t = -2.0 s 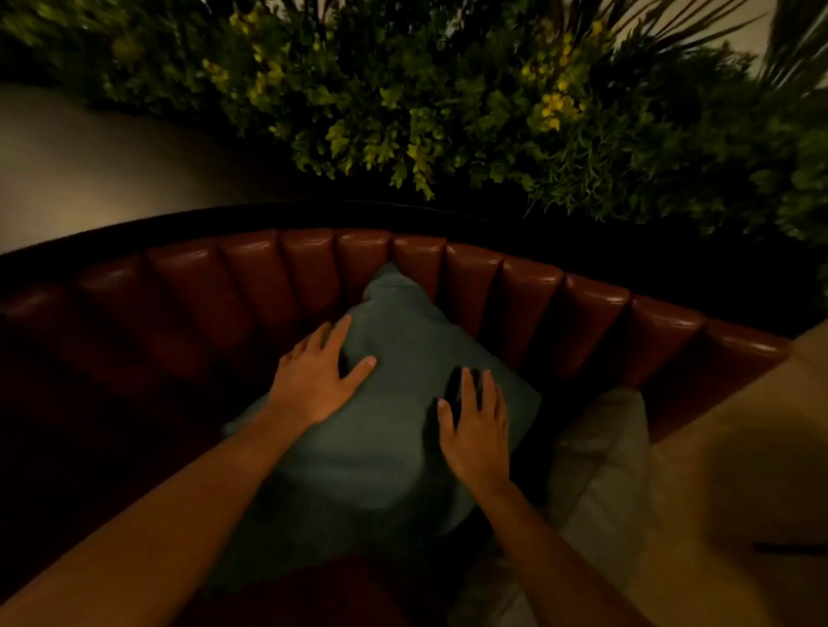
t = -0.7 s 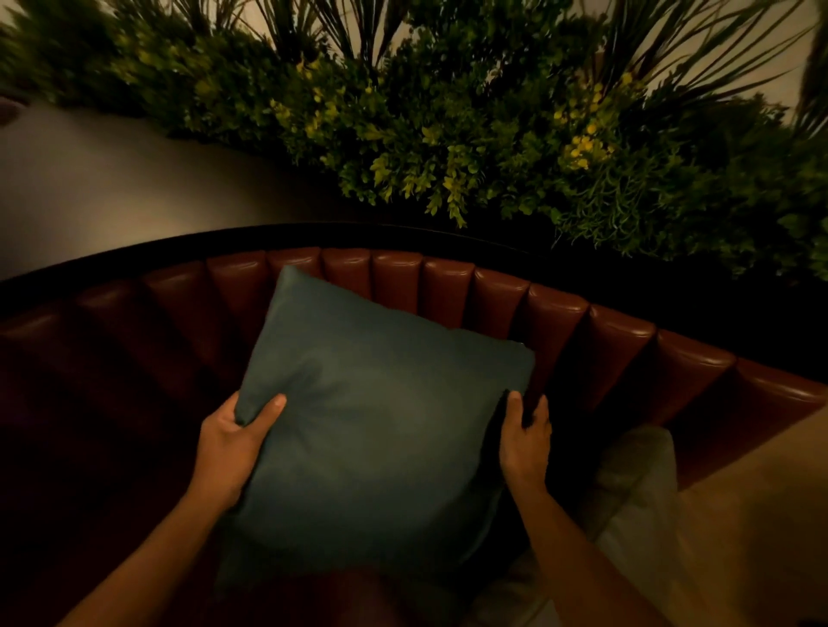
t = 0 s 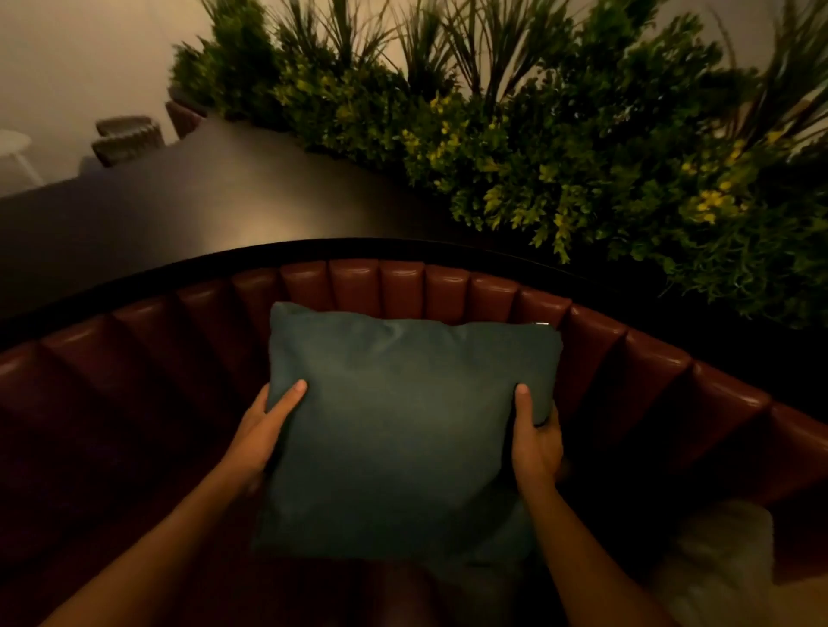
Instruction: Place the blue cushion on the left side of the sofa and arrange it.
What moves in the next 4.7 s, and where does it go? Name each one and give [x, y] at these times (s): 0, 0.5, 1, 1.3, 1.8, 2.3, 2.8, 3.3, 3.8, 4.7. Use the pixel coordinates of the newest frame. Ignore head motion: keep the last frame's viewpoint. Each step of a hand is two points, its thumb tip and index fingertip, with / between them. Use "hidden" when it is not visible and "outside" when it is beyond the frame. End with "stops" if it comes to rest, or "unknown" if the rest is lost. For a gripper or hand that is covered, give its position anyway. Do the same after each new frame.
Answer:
blue cushion: [404, 433] [246, 399] outside outside outside outside outside outside outside outside
left hand: [307, 381]/[301, 374] outside outside outside outside outside outside outside outside outside
right hand: [527, 386]/[537, 390] [357, 319]/[380, 307] outside/[30, 407] outside outside outside outside outside outside outside

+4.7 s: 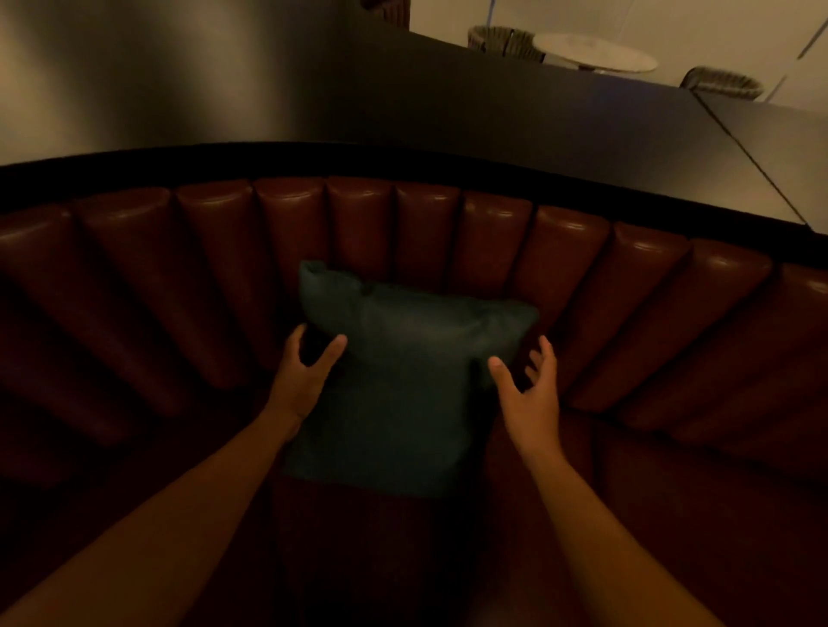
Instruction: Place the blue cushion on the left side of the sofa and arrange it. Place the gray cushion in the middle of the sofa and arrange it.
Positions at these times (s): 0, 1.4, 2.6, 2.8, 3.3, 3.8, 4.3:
blue cushion: [404, 383] [402, 354] [397, 350] [386, 351] stops
left hand: [343, 335]/[306, 323] [334, 316]/[295, 297] [396, 361]/[381, 279] [444, 343]/[433, 268] outside unknown
right hand: [494, 360]/[539, 338] [470, 336]/[497, 321] [423, 357]/[450, 289] [467, 333]/[500, 271] outside unknown

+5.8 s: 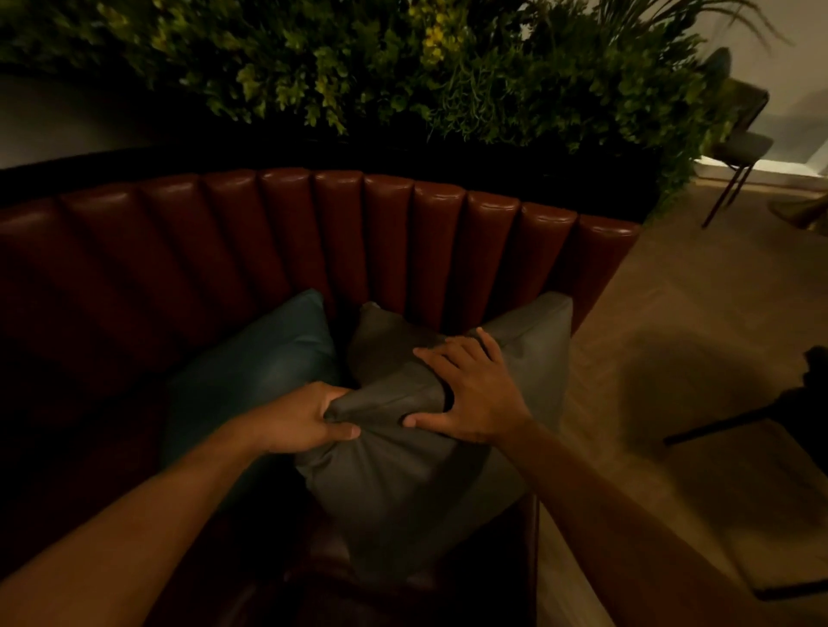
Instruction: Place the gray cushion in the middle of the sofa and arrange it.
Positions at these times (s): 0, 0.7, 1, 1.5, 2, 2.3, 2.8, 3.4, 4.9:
gray cushion: [433, 446] [222, 483] outside outside outside outside outside outside outside
left hand: [358, 432]/[371, 417] outside outside unknown
right hand: [407, 414]/[420, 352] [152, 389]/[238, 388] outside unknown

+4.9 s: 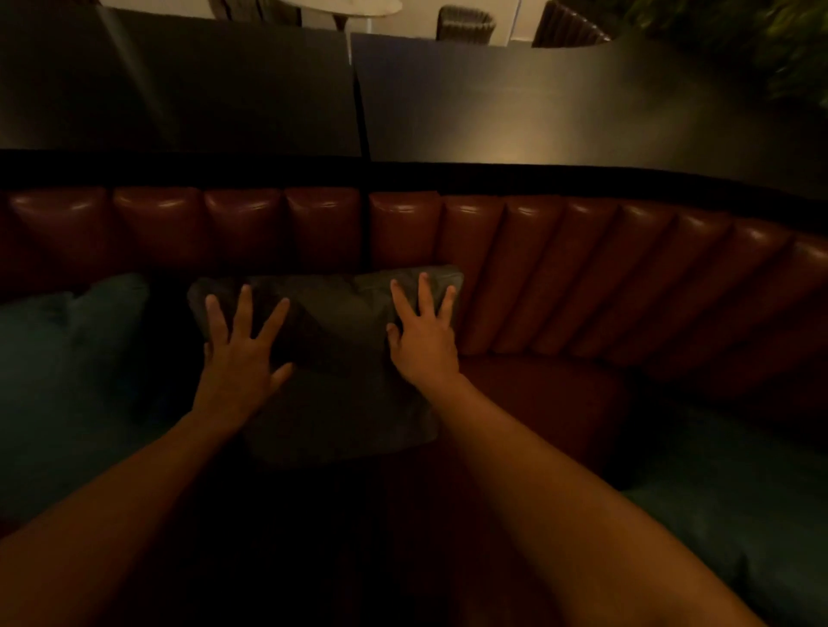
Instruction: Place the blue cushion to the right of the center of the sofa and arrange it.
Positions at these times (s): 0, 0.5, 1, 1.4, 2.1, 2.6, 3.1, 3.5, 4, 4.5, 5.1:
gray cushion: [336, 365] [390, 385] stops
blue cushion: [737, 504] [737, 504] [737, 504] [737, 504] [720, 510] [732, 527] [728, 543] [732, 539] [681, 439] [623, 379] [573, 371]
left hand: [292, 374]/[282, 302] [440, 361]/[428, 311] [748, 491]/[717, 431] outside/[796, 489] [783, 543]/[746, 497] [702, 498]/[653, 470] [685, 471]/[638, 468] [694, 464]/[638, 456] [618, 364]/[601, 361] [540, 298]/[532, 299] [513, 324]/[497, 318]
right hand: [389, 323]/[396, 278] [550, 375]/[578, 330] outside outside outside outside outside outside outside [813, 373]/[782, 366] [597, 344]/[612, 299]

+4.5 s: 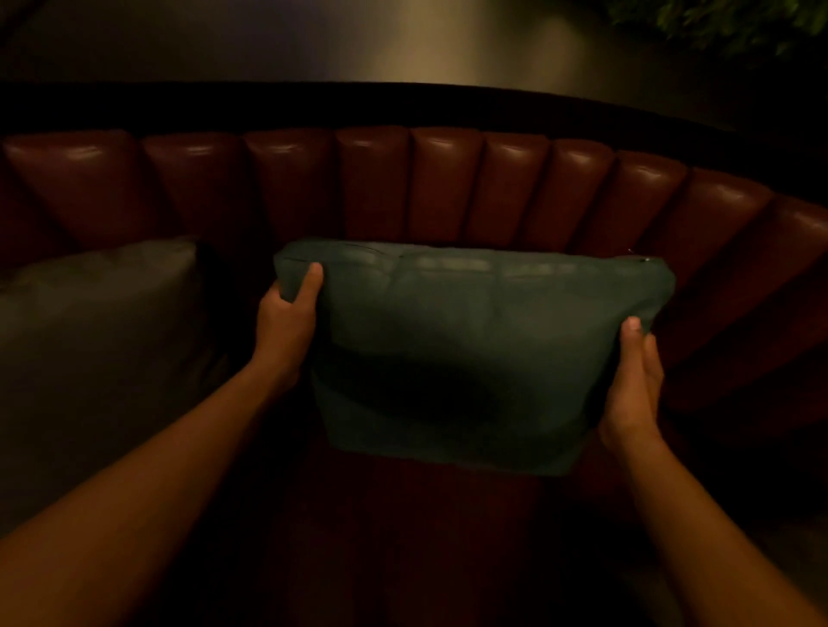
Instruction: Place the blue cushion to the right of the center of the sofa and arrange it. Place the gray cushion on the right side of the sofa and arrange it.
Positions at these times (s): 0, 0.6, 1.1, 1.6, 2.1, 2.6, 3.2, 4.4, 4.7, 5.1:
blue cushion: [463, 354] [414, 352] [419, 352] [400, 365] [383, 327] [381, 326] [401, 327] stops
gray cushion: [783, 569] [783, 569] [783, 569] [783, 569] [783, 569] [783, 569] [783, 569] outside outside outside
left hand: [317, 266]/[316, 269] [310, 305]/[303, 301] [314, 283]/[318, 262] [264, 319]/[260, 296] [280, 309]/[264, 263] [352, 347]/[333, 254] [508, 402]/[498, 342] outside/[750, 525] outside/[760, 547] [789, 580]/[698, 535]
right hand: [635, 315]/[615, 312] [405, 317]/[426, 258] [406, 300]/[425, 296] [477, 320]/[481, 314] [467, 302]/[492, 284] [391, 308]/[404, 250] [587, 391]/[617, 347] outside outside outside

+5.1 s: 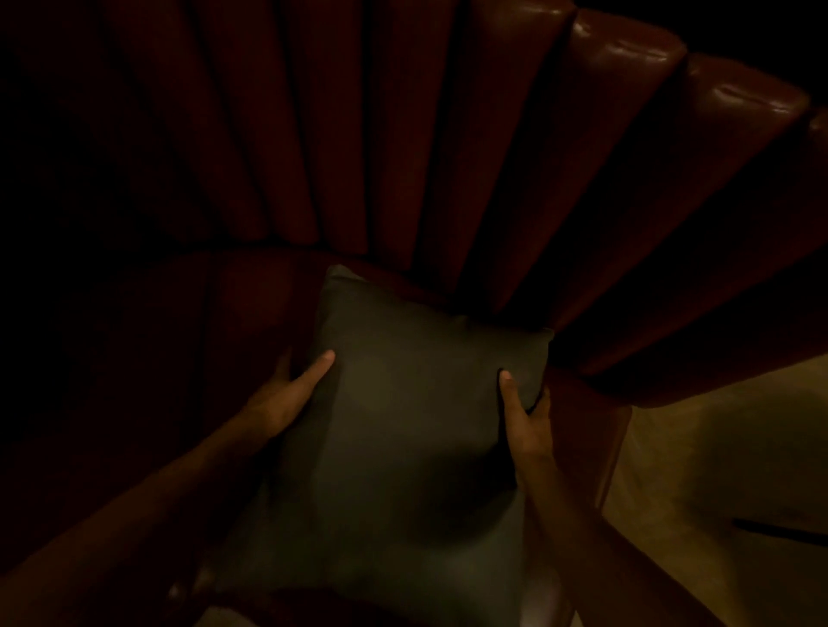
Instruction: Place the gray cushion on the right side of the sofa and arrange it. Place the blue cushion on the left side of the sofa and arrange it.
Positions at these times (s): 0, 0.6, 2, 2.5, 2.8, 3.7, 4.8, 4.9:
gray cushion: [401, 452] [261, 376] outside outside outside outside hidden hidden
left hand: [334, 350]/[302, 353] [121, 291]/[132, 297] outside [4, 273]/outside outside outside unknown
right hand: [508, 370]/[541, 377] [421, 290]/[477, 260] [10, 111]/[30, 22] [53, 196]/[94, 137] outside/[38, 163] [61, 246]/outside unknown

